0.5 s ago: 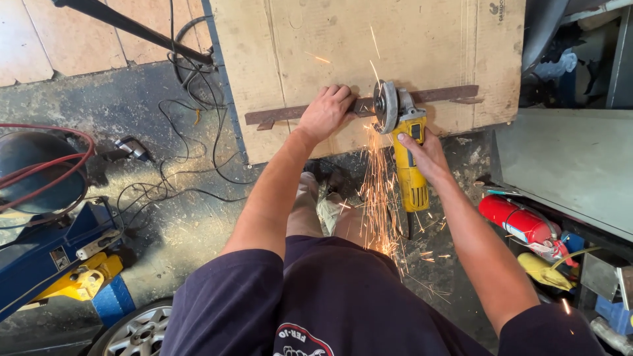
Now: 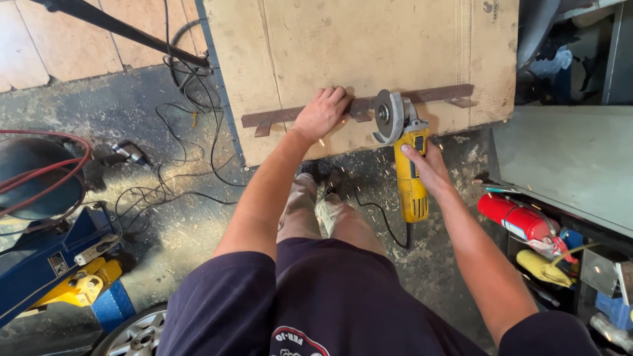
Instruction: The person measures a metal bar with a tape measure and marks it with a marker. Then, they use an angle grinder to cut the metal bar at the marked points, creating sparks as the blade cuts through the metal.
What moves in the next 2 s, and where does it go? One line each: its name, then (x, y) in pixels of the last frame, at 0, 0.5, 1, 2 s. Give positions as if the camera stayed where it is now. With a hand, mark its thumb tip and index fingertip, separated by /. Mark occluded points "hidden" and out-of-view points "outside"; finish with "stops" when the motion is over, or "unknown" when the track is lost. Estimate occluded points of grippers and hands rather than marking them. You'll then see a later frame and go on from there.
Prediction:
left hand: (349, 119)/(347, 100) (331, 118)/(328, 107) (332, 113)/(330, 100) (333, 114)/(330, 100)

